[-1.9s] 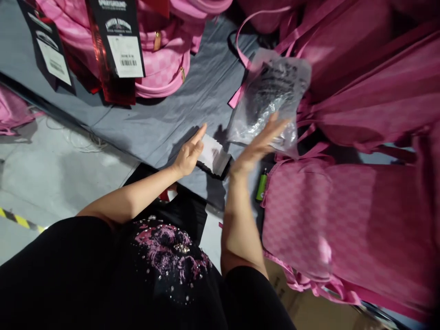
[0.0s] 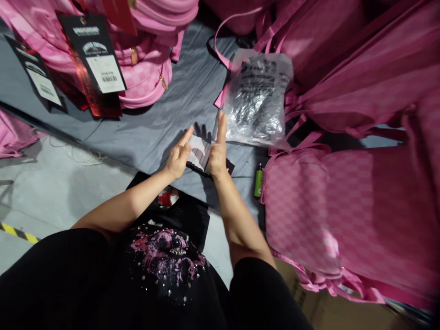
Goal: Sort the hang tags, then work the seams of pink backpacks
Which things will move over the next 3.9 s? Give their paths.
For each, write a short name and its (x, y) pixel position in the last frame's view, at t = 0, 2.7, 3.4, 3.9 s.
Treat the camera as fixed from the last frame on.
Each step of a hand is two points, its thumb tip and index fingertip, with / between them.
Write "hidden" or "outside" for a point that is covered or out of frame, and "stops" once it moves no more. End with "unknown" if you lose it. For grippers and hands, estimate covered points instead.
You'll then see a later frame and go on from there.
right hand: (222, 142)/(227, 110) (229, 142)/(237, 117) (230, 147)/(243, 120) (200, 146)/(210, 122)

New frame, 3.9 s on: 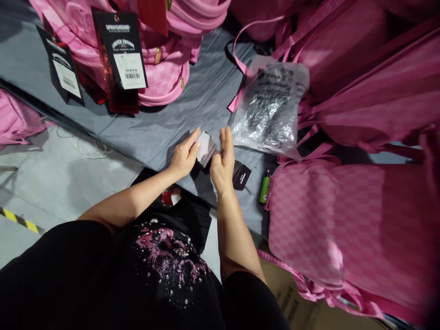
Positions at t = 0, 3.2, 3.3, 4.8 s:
right hand: (214, 149)/(226, 126) (241, 124)/(261, 101) (244, 126)/(261, 100) (236, 116)/(260, 90)

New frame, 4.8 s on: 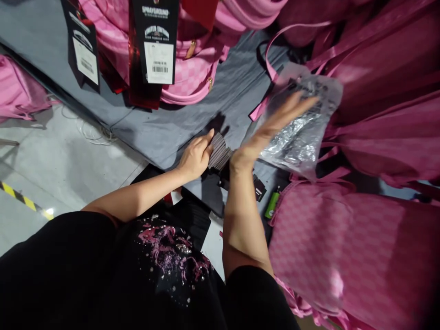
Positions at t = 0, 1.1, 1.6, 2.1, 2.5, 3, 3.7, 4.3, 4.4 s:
stack of black hang tags: (220, 154) (219, 153) (217, 152) (214, 146) (214, 149) (219, 150) (219, 146) (229, 155) (236, 161)
left hand: (211, 143)/(217, 129) (211, 144)/(218, 129) (212, 144)/(216, 129) (211, 144)/(216, 127) (212, 144)/(217, 127) (213, 144)/(217, 127) (210, 142)/(216, 133) (219, 158)/(232, 141) (224, 163)/(238, 149)
right hand: (269, 127)/(301, 102) (264, 127)/(302, 110) (252, 122)/(285, 104) (236, 116)/(264, 100) (247, 112)/(274, 97) (240, 125)/(260, 110) unknown

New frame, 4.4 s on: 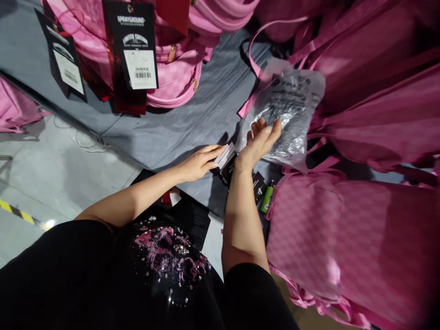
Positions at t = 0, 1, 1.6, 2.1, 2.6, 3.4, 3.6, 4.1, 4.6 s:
stack of black hang tags: (226, 160) (222, 156) (231, 163) (233, 171) (225, 168) (226, 172) (232, 169) (238, 170) (238, 175)
left hand: (215, 163)/(227, 148) (216, 162)/(223, 148) (216, 162)/(223, 149) (216, 159)/(223, 152) (216, 162)/(223, 142) (217, 167)/(226, 140) (217, 166)/(226, 138) (217, 167)/(227, 141) (216, 166)/(226, 142)
right hand: (266, 129)/(275, 120) (246, 125)/(266, 110) (259, 129)/(292, 110) unknown

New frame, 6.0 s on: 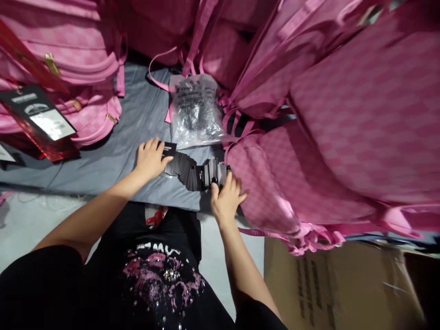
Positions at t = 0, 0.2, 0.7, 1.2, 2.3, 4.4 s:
stack of black hang tags: (194, 173) (195, 172) (189, 168) (185, 169) (178, 173) (178, 173)
clear plastic bag of fasteners: (197, 111) (197, 111) (194, 112) (188, 117) (184, 121) (184, 116)
left hand: (170, 155)/(162, 142) (178, 152)/(174, 132) (174, 138)/(175, 137) (181, 126)/(181, 124) (146, 134)/(139, 115) (161, 146)/(167, 125)
right hand: (217, 183)/(230, 172) (206, 180)/(221, 170) (206, 178)/(215, 166) (209, 173)/(214, 158) (185, 148)/(182, 143) (169, 121)/(170, 119)

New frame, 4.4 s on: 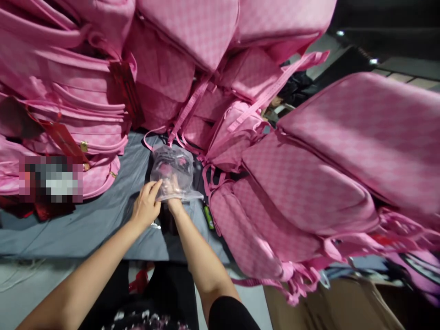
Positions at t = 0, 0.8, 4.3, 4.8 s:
stack of black hang tags: (167, 220) (177, 220) hidden hidden
clear plastic bag of fasteners: (174, 172) (167, 166) stops
stack of pink checkered backpacks: (320, 183) (320, 183) (301, 149) (373, 146)
left hand: (155, 197)/(161, 180) (178, 218)/(179, 215) unknown
right hand: (163, 176)/(162, 173) (173, 231)/(183, 212) (324, 234)/(312, 237) unknown

